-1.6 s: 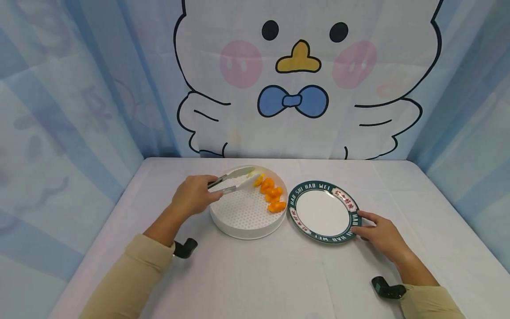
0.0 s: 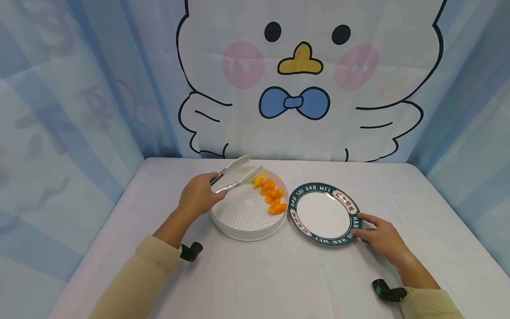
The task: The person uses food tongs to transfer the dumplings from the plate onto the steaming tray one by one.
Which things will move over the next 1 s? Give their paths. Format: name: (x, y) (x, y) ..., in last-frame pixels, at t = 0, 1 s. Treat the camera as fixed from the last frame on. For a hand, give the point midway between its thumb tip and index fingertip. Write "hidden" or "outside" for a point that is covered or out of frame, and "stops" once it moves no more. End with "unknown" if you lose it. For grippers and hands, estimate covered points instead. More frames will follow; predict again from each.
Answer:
white-tipped metal food tongs: (231, 177) (278, 209)
left hand: (224, 182) (266, 217)

